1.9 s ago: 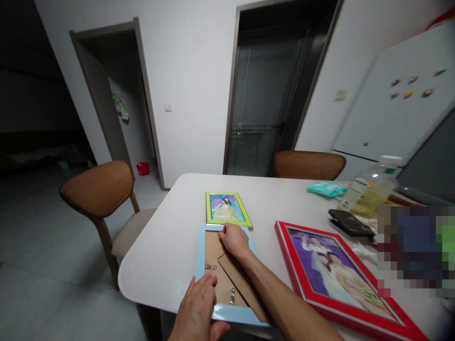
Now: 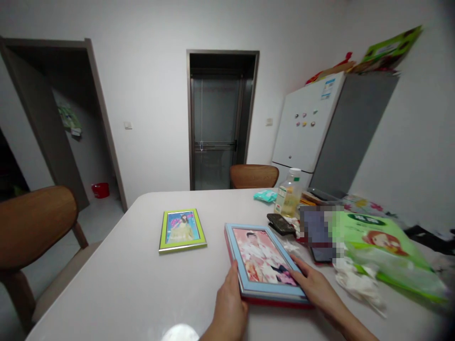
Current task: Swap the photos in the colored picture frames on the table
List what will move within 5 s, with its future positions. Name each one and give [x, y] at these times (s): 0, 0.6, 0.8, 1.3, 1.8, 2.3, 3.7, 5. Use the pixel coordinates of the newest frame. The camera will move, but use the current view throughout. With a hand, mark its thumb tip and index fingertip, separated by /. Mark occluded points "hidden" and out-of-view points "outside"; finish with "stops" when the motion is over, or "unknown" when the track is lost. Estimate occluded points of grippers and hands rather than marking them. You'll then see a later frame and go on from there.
light blue picture frame: [261, 258] [253, 246] stops
lime green picture frame: [181, 228] [179, 239] [174, 282] [153, 272] [153, 292] [161, 295] [163, 297] [165, 293]
brown backing board with stand: hidden hidden hidden [152, 278] [147, 294] [154, 296] [154, 299] [155, 295]
photo card of woman in yellow dress: [181, 228] [179, 238] [175, 280] hidden hidden hidden hidden hidden
left hand: [238, 304]/[236, 261] [194, 283]/[186, 262] outside/[182, 319] [148, 323]/[137, 296] [132, 339]/[117, 308] outside/[138, 329] outside outside
right hand: [289, 267]/[288, 254] [216, 286]/[212, 266] [205, 292]/[206, 271] [188, 282]/[189, 261] [172, 310]/[176, 281] [180, 317]/[176, 289] [169, 284]/[164, 279] [166, 298]/[168, 280]

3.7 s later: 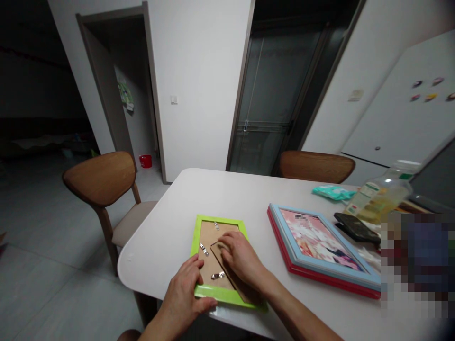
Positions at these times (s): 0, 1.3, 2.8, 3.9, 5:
lime green picture frame: [223, 258] [223, 254] [233, 256] [233, 261] [237, 267]
brown backing board with stand: [222, 257] [221, 253] [162, 251] stops
photo card of woman in yellow dress: hidden hidden [233, 253] [197, 253] [238, 255]
left hand: [213, 302]/[204, 291] [215, 304]/[207, 287] [241, 287]/[236, 249] [171, 270]/[172, 252] [214, 263]/[207, 242]
right hand: [224, 249]/[218, 243] [221, 258]/[220, 245] [252, 244]/[257, 224] [247, 251]/[246, 236] [250, 244]/[243, 229]

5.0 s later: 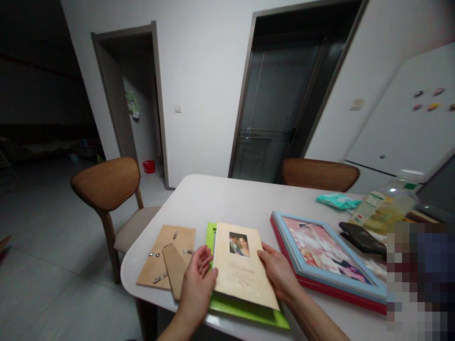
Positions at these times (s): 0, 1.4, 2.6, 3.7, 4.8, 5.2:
lime green picture frame: [240, 275] [237, 270] [238, 264] stops
brown backing board with stand: [168, 256] [168, 256] [237, 262] [235, 262] [234, 256] [232, 264]
left hand: [217, 270]/[210, 248] [199, 299]/[207, 269] [223, 292]/[227, 279] [226, 315]/[225, 294] [226, 314]/[226, 285] [225, 315]/[225, 292]
right hand: [254, 252]/[246, 237] [233, 257]/[232, 244] [253, 288]/[243, 270] [255, 263]/[249, 258] [219, 264]/[216, 266] [226, 240]/[223, 241]

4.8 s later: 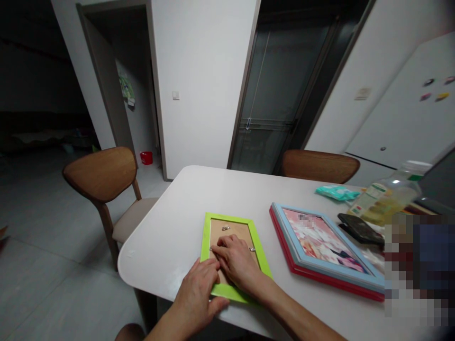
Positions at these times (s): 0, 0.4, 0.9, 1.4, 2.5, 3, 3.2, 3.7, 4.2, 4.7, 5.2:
light blue picture frame: [321, 240] [321, 240] [321, 240] [321, 240] [321, 240] [252, 222] [241, 214] [251, 197] stops
lime green picture frame: [233, 253] [234, 254] [233, 254] [237, 239] [324, 232] [253, 200] [242, 194] [256, 204] [256, 204] [243, 192] [246, 221]
red picture frame: [317, 277] [317, 277] [317, 277] [317, 277] [317, 277] [251, 230] [243, 220] stops
brown backing board with stand: [233, 248] [231, 255] [231, 254] [238, 239] hidden hidden hidden hidden hidden hidden hidden
photo card of woman in yellow dress: hidden hidden hidden hidden [324, 231] [253, 199] [242, 193] [243, 193] [246, 193] [243, 191] [250, 221]
left hand: [224, 303]/[224, 276] [223, 304]/[223, 282] [225, 307]/[224, 272] [226, 281]/[219, 274] [307, 267]/[293, 238] [232, 221]/[230, 205] [225, 211]/[223, 200] [263, 181]/[239, 146] [219, 162]/[235, 189] [217, 191]/[227, 215] [246, 238]/[241, 227]
right hand: [217, 255]/[214, 257] [225, 231]/[222, 232] [225, 218]/[224, 220] [258, 245]/[247, 241] [364, 246]/[348, 238] [273, 211]/[267, 206] [260, 200]/[255, 197] [261, 180]/[272, 144] [276, 171]/[260, 195] [233, 204]/[239, 203] [256, 237]/[253, 218]

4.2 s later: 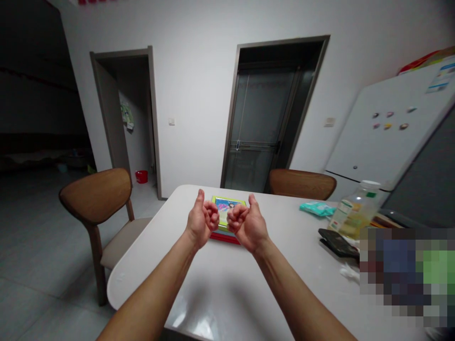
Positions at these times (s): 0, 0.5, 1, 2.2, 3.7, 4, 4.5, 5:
lime green picture frame: [227, 211] [229, 210] [230, 236] [232, 288] [230, 288] [232, 286] [235, 288] [241, 292]
brown backing board with stand: hidden hidden hidden [232, 286] [227, 288] [230, 287] [233, 287] [236, 276]
photo card of woman in yellow dress: [227, 211] [229, 209] [233, 236] hidden hidden hidden hidden hidden
left hand: [203, 186]/[217, 208] [205, 210]/[214, 231] [230, 252]/[227, 242] outside/[252, 324] outside/[218, 324] outside/[224, 321] outside/[224, 322] [223, 314]/[217, 281]
right hand: [249, 192]/[238, 213] [221, 222]/[226, 221] [238, 251]/[237, 234] [255, 284]/[248, 265] [217, 260]/[215, 260] [225, 250]/[223, 250] [231, 263]/[230, 262] [245, 283]/[238, 271]

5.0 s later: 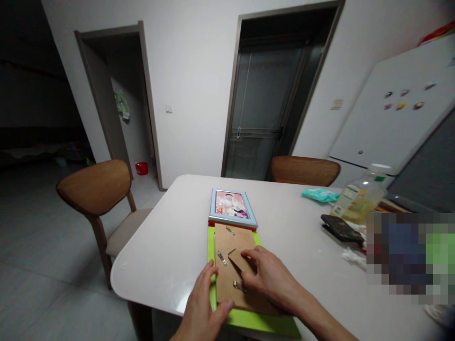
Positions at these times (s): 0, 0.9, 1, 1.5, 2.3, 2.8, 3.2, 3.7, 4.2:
lime green picture frame: [243, 280] [243, 276] [242, 274] [243, 273] [250, 272] [247, 276] stops
brown backing board with stand: [238, 264] [207, 274] [188, 267] [175, 261] [167, 261] stops
photo card of woman in yellow dress: hidden [244, 271] [239, 269] [242, 272] [207, 257] [205, 266] [207, 267] [203, 258] [240, 264]
left hand: [225, 301]/[218, 270] [193, 265]/[195, 264] [178, 263]/[180, 264] [175, 257]/[172, 242] [197, 271]/[195, 246] [183, 285]/[182, 269] [189, 293]/[191, 274] [202, 290]/[216, 264] [219, 270]/[211, 249]
right hand: [247, 271]/[240, 259] [245, 277]/[244, 282] [250, 276]/[250, 283] [267, 266]/[263, 244] [268, 259]/[264, 246] [271, 265]/[272, 252] [267, 262]/[266, 250] [220, 253]/[221, 230] [257, 253]/[251, 240]

